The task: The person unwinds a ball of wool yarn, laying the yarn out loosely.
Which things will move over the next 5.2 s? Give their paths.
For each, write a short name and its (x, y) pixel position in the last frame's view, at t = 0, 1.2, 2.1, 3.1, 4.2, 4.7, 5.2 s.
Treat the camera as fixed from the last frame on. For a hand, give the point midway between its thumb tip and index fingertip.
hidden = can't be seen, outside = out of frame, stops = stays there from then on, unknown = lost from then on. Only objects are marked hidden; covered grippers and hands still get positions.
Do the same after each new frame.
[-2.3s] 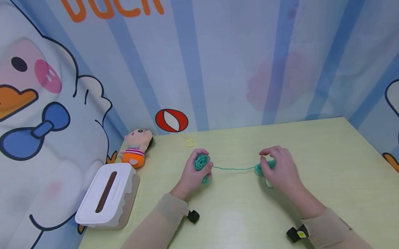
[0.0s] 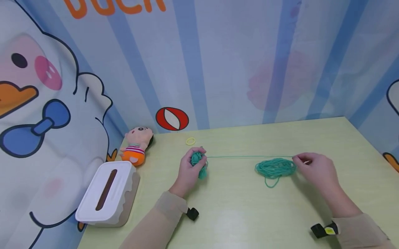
loose bundle of green yarn: (275, 167) (267, 159) (268, 152) stops
right hand: (285, 155) (261, 161) (216, 157) (251, 156) (275, 164) (243, 158) (214, 161)

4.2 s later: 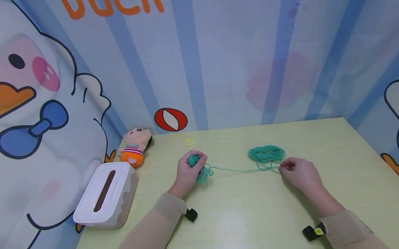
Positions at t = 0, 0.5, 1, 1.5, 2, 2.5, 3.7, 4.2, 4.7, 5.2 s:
right hand: (273, 165) (241, 159) (212, 162) (235, 157) (266, 155) (277, 161) (207, 168) (211, 165) (240, 152) (269, 150)

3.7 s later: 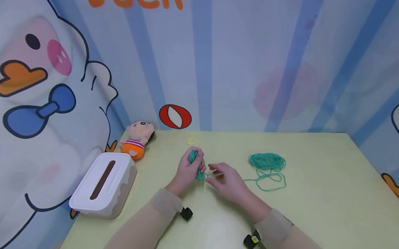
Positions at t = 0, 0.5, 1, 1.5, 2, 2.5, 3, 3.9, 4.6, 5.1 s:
right hand: (206, 169) (210, 166) (241, 156) (270, 158) (276, 168) (227, 166) (215, 169) (247, 160) (274, 166) (275, 173)

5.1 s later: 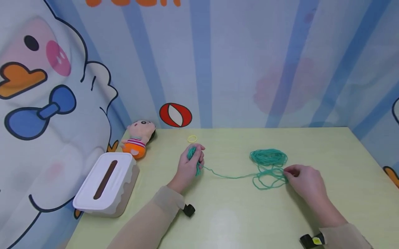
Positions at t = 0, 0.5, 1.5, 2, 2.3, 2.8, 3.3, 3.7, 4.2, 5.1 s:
right hand: (277, 169) (254, 160) (207, 166) (220, 162) (240, 157) (269, 155) (277, 166) (253, 162) (208, 173) (249, 160)

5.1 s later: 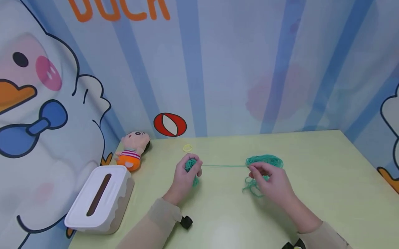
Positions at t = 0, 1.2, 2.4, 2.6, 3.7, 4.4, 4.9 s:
right hand: (245, 166) (275, 169) (208, 170) (214, 168) (268, 162) (270, 167) (215, 163)

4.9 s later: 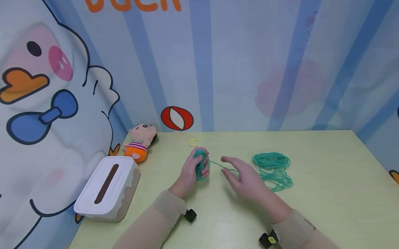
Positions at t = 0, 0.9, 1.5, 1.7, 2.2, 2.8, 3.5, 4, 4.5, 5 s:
right hand: (221, 160) (236, 159) (266, 160) (276, 160) (283, 168) (233, 163) (220, 163) (247, 161) (271, 160) (276, 165)

